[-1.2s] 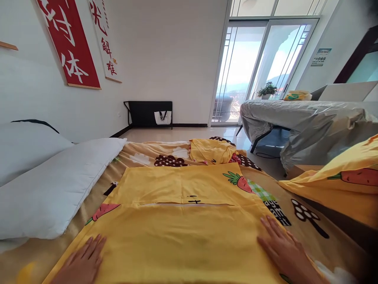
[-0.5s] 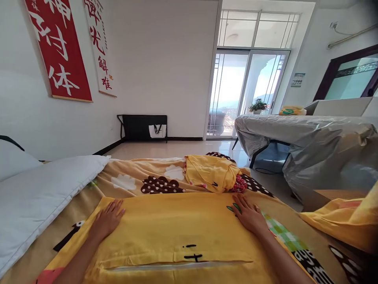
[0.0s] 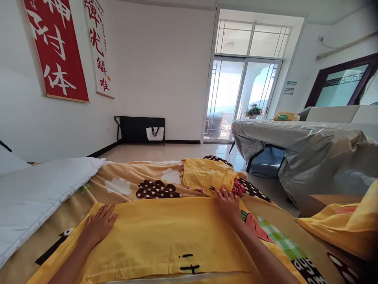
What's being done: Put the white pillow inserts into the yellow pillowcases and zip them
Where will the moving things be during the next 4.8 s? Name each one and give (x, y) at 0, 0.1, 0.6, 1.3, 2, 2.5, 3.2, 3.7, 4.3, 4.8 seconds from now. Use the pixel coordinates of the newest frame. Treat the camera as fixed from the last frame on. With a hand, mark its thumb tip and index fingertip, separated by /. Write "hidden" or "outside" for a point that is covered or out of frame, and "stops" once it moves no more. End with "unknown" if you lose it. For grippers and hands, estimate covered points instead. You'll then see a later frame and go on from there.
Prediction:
yellow carrot-print pillowcase: (171, 264) (171, 264) (171, 264) (171, 264) (171, 264) (171, 264) (171, 264) (171, 264) (171, 264) (160, 272)
left hand: (113, 217)/(113, 205) (113, 217)/(113, 206) (113, 215)/(112, 205) (84, 225)/(86, 214) (108, 219)/(108, 208) (146, 239)/(150, 224) outside/(113, 256) outside outside (165, 273)/(166, 259)
right hand: (218, 198)/(216, 190) (209, 194)/(212, 187) (206, 191)/(207, 185) unknown

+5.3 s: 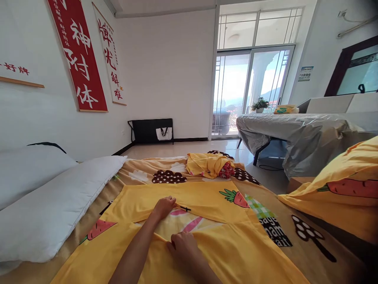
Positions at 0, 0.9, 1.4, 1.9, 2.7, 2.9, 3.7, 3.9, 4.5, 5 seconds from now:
yellow carrot-print pillowcase: (174, 233) (177, 230) (178, 230) (169, 234) (155, 247) stops
white pillow insert: (62, 201) (62, 201) (62, 201) (62, 201) (47, 205) (49, 198) (58, 156) (111, 150) (247, 166) (212, 189)
left hand: (176, 204)/(174, 205) (177, 200)/(179, 194) (182, 200)/(183, 193) (177, 205)/(183, 196) (65, 222)/(62, 207) unknown
right hand: (171, 242)/(173, 248) (164, 256)/(168, 262) (164, 263)/(168, 267) (171, 239)/(170, 222) (173, 245)/(172, 226) (173, 246)/(171, 227) (168, 211)/(169, 188) (143, 157)/(136, 112) (201, 135)/(219, 129) (226, 161)/(233, 162)

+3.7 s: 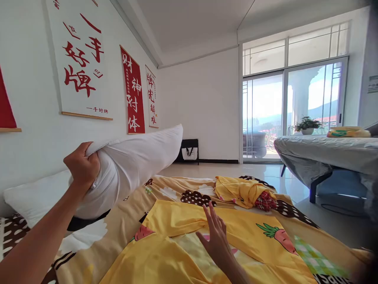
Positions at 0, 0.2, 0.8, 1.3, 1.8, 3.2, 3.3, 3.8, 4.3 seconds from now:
white pillow insert: (127, 167) (158, 166) (273, 192) (234, 210) (223, 205) (237, 215) (235, 215) (238, 209) (205, 211)
left hand: (93, 152)/(95, 144) (103, 154)/(107, 146) (173, 201)/(154, 178) (191, 211)/(190, 206) (190, 212)/(189, 208) (192, 208)/(195, 209) (193, 209)/(195, 211) (189, 206)/(198, 207) (199, 225)/(179, 188)
right hand: (201, 228)/(202, 205) (187, 174)/(186, 144) (232, 161)/(247, 157) (260, 187)/(269, 189) (192, 186)/(191, 167) (190, 240)/(193, 206) (194, 237)/(196, 206) (206, 216)/(203, 208) (203, 205)/(200, 201)

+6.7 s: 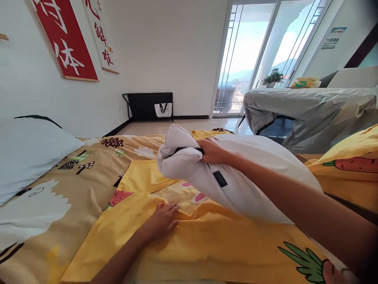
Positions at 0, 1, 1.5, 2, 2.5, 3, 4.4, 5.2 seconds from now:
yellow carrot-print pillowcase: (186, 225) (167, 228) (159, 230) (161, 230) (166, 233) (171, 236) (177, 245) (168, 241)
white pillow insert: (245, 175) (251, 193) (253, 185) (253, 177) (256, 190) (257, 193) (264, 200) (265, 206)
left hand: (176, 220)/(180, 209) (154, 183)/(158, 178) (155, 169)/(157, 174) (161, 172)/(164, 174) (151, 208)/(155, 197) (155, 212)/(157, 208) (170, 211)/(165, 215) (187, 219)/(182, 224)
right hand: (197, 157)/(194, 152) (180, 184)/(179, 180) (173, 192)/(171, 189) (171, 188)/(168, 183) (176, 183)/(173, 176) (178, 180)/(175, 174) (204, 211)/(185, 203) (221, 219)/(201, 206)

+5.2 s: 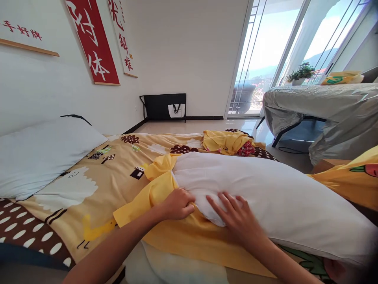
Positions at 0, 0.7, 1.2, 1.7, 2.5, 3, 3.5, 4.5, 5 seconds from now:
yellow carrot-print pillowcase: (174, 217) (176, 205) (166, 207) (171, 202) (171, 204) (170, 210) (167, 211) (163, 214) (172, 189)
white pillow insert: (269, 201) (290, 205) (277, 211) (279, 215) (267, 210) (246, 204) (253, 209) (238, 203) (240, 189)
left hand: (192, 206)/(187, 209) (216, 201)/(214, 205) (211, 226)/(208, 227) (217, 210)/(214, 214) (187, 232)/(193, 228) (148, 222)/(148, 228) unknown
right hand: (224, 211)/(206, 197) (206, 195)/(202, 197) (245, 227)/(220, 213) (228, 229)/(217, 217) (258, 245)/(231, 220) (223, 217)/(210, 192) (215, 197)/(210, 198) (138, 190)/(144, 190) (158, 142)/(166, 147)

